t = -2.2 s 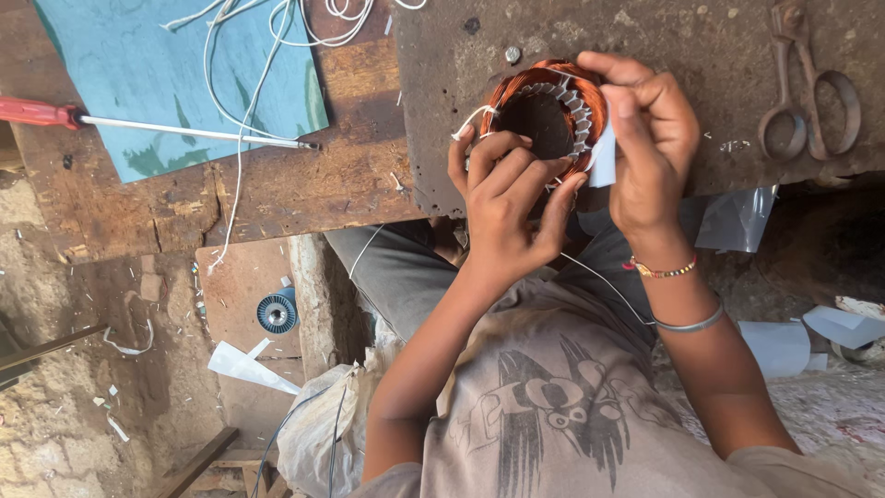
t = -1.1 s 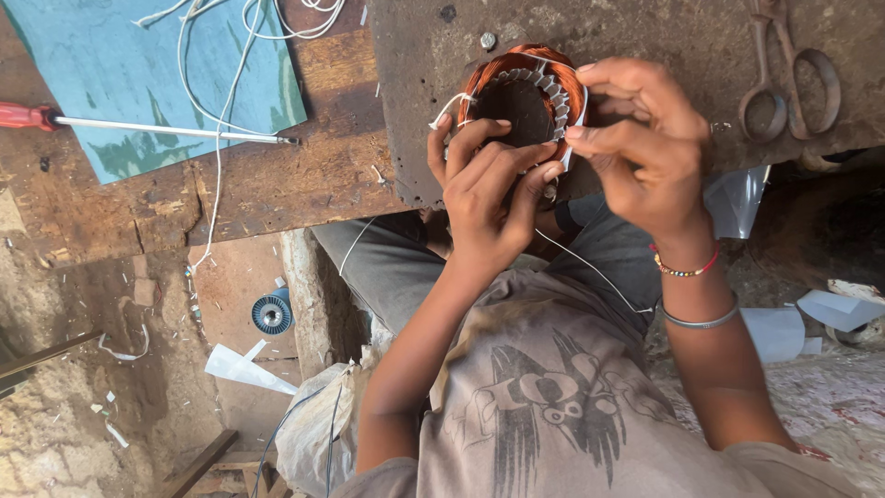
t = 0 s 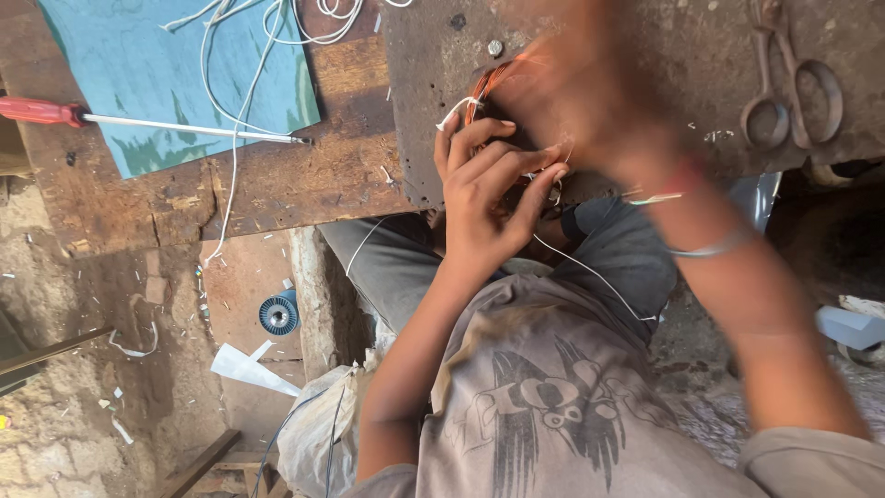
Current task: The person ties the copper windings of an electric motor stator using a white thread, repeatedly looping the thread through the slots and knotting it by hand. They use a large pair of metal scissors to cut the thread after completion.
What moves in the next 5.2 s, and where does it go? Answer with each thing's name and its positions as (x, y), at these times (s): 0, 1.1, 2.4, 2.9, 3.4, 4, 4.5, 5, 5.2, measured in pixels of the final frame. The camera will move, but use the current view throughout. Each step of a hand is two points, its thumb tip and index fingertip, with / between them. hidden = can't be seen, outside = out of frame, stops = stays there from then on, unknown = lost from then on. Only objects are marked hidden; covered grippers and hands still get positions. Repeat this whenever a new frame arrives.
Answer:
white lacing thread: (595, 274) (596, 209) (546, 248) (539, 195) (565, 201) (586, 249) (575, 215) (571, 184) (573, 197)
left hand: (560, 171)/(550, 154) (538, 170)/(530, 152) (535, 158)/(522, 120) (536, 161)/(524, 124) (532, 155)/(518, 128) (527, 168)/(525, 159) (544, 176)/(529, 147) (543, 200)/(549, 187) (540, 192)/(551, 183)

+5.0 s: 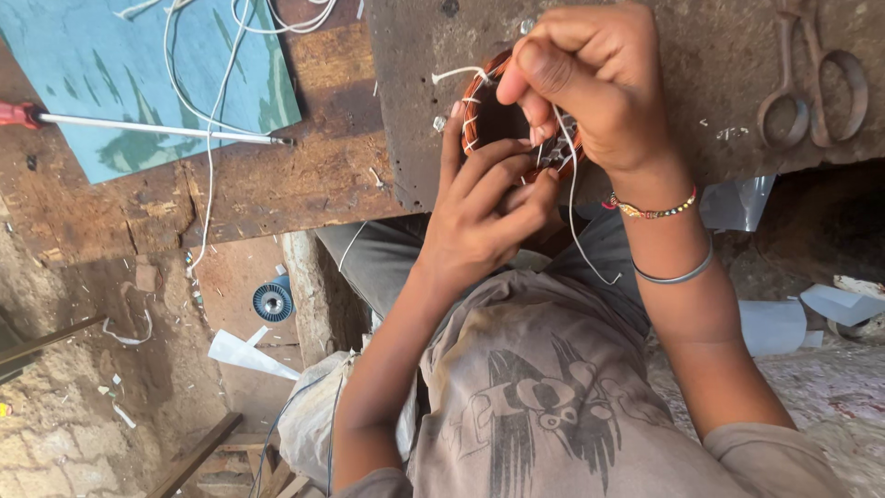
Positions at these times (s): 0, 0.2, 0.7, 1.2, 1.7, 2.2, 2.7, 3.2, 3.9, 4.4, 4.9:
motor stator with copper windings: (517, 111) (518, 107) (532, 99) (526, 94) (527, 100) (525, 95) (530, 96) (532, 92) (533, 97) (526, 105) (530, 92)
white lacing thread: (574, 194) (575, 200) (544, 189) (550, 207) (649, 235) (539, 205) (543, 181) (550, 207) (559, 245) (567, 177) (576, 171)
left hand: (542, 194)/(548, 181) (538, 185)/(551, 177) (495, 167)/(512, 160) (535, 163)/(546, 135) (551, 170)/(547, 140) (529, 158)/(528, 118) (538, 165)/(534, 102) (550, 158)/(538, 105) (538, 170)/(535, 145) (526, 187)/(530, 151) (534, 171)/(519, 153)
right hand: (528, 44)/(523, 97) (562, 38)/(548, 98) (614, 226)/(582, 247) (551, 239)/(552, 232) (879, 329)/(883, 328) (581, 218)/(587, 218) (553, 179)/(557, 165) unknown

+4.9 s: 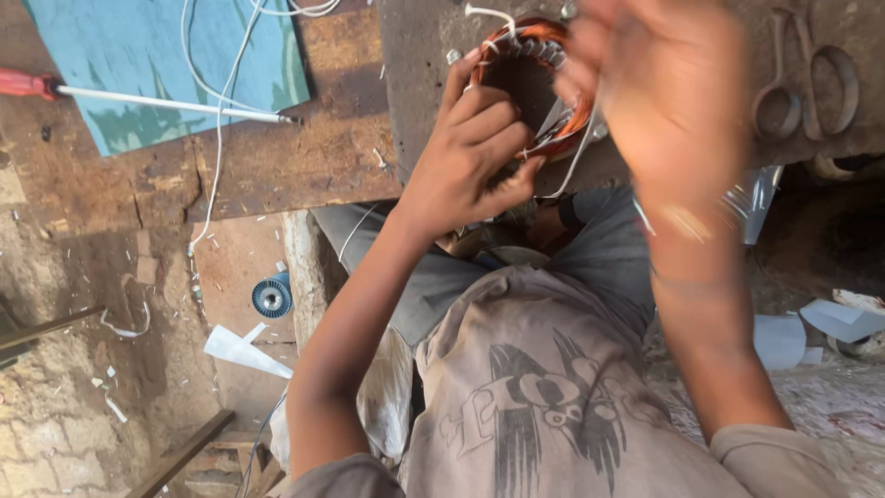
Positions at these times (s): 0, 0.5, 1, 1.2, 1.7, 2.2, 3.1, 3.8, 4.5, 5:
white lacing thread: (575, 159) (565, 206) (643, 219) (643, 252) (543, 213) (545, 209) (571, 237) (548, 223) (541, 225) (547, 181)
left hand: (535, 165)/(520, 145) (555, 156)/(541, 129) (542, 168)/(537, 146) (541, 169)/(540, 144) (539, 165)/(546, 110) (533, 157)/(537, 107) (535, 158)/(546, 131) (552, 160)/(549, 125) (559, 149)/(548, 123) (558, 151)/(547, 123)
right hand: outside/(624, 50) (574, 239)/(561, 228) (798, 240)/(809, 234) (815, 315)/(822, 313) (586, 221)/(595, 226) (571, 160)/(585, 149) (682, 265)/(676, 236) (523, 245)/(530, 232) (825, 32)/(793, 48) (539, 202)/(534, 204)

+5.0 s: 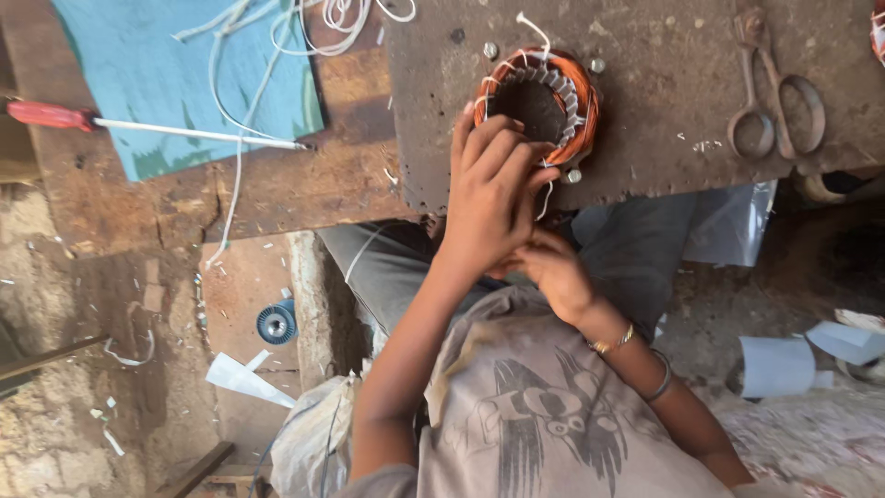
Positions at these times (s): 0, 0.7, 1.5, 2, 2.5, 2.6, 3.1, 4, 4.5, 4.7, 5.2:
white lacing thread: (545, 205) (590, 260) (532, 255) (536, 214) (641, 268) (642, 273) (606, 205) (542, 244) (638, 214) (641, 254) (549, 218)
left hand: (554, 175)/(543, 150) (547, 182)/(541, 159) (541, 175)/(539, 106) (534, 171)/(524, 116) (543, 182)/(537, 154) (543, 182)/(537, 156) (528, 174)/(524, 153) (550, 190)/(550, 161) (557, 181)/(549, 159) (553, 181)/(546, 161) (555, 179)/(551, 152)
right hand: (538, 225)/(533, 227) (723, 274)/(727, 273) (566, 193)/(575, 197) (565, 119)/(573, 116) (756, 327)/(757, 335) (757, 339)/(768, 337) (589, 201)/(559, 211) (549, 273)/(543, 268) (767, 244)/(768, 255) (802, 291)/(802, 298) (588, 211)/(595, 211)

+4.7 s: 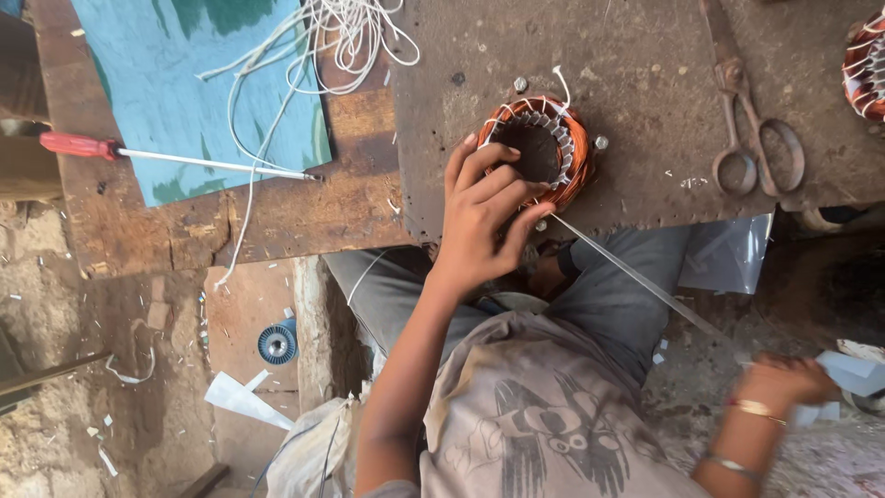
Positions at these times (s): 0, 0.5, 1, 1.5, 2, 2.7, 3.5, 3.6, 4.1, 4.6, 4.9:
white lacing thread: (639, 279) (546, 246) (553, 238) (547, 232) (549, 235) (586, 270) (551, 194) (551, 200) (558, 214) (582, 241) (554, 221)
copper wire needle: hidden (569, 226) hidden hidden hidden hidden (621, 102) (624, 110) (638, 151) (636, 157) (635, 160)
left hand: (549, 210)/(542, 192) (551, 209)/(547, 183) (551, 204)/(540, 134) (550, 198)/(536, 133) (550, 201)/(538, 138) (551, 195)/(528, 137) (544, 195)/(518, 146) (542, 198)/(520, 153) (537, 199)/(520, 151) (541, 195)/(524, 150) (548, 193)/(536, 161)
right hand: (799, 320)/(799, 326) (583, 239)/(590, 240) (579, 212)/(583, 201) (561, 207)/(572, 202) (568, 202)/(579, 210) (572, 161)/(567, 163) (699, 80)/(695, 98) (703, 169)/(699, 154) (744, 141)/(727, 153) (676, 161)/(660, 180) (766, 186)/(767, 169)

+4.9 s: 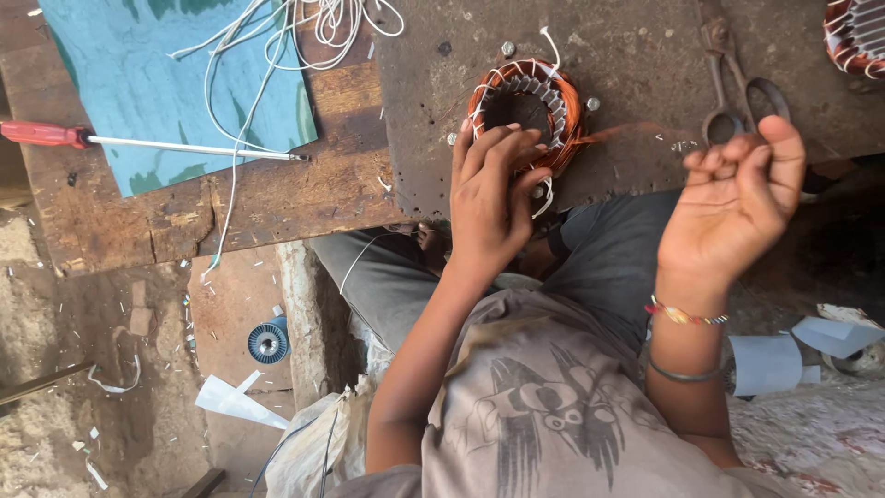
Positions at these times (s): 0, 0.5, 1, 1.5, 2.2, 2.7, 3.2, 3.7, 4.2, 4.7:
white lacing thread: (545, 198) (566, 189) (588, 251) (542, 181) (554, 184) (540, 231) (619, 213) (538, 310) (535, 227) (537, 228)
copper wire needle: (622, 131) (759, 249) hidden hidden hidden hidden hidden hidden (555, 193) (549, 203)
left hand: (538, 169)/(526, 136) (536, 173)/(538, 139) (532, 183)/(545, 162) (531, 181)/(532, 169) (525, 190)/(517, 180) (534, 189)/(526, 172) (528, 191)/(530, 170) (526, 194)/(527, 176) (529, 194)/(529, 155) (533, 194)/(529, 136)
right hand: (752, 149)/(752, 133) (654, 227)/(631, 230) (635, 268)/(626, 236) (555, 132)/(543, 155) (580, 101)/(576, 145) (553, 269)/(549, 260) (773, 221)/(770, 220) (592, 271)/(607, 273) (573, 197)/(592, 210) (560, 202)/(565, 190)

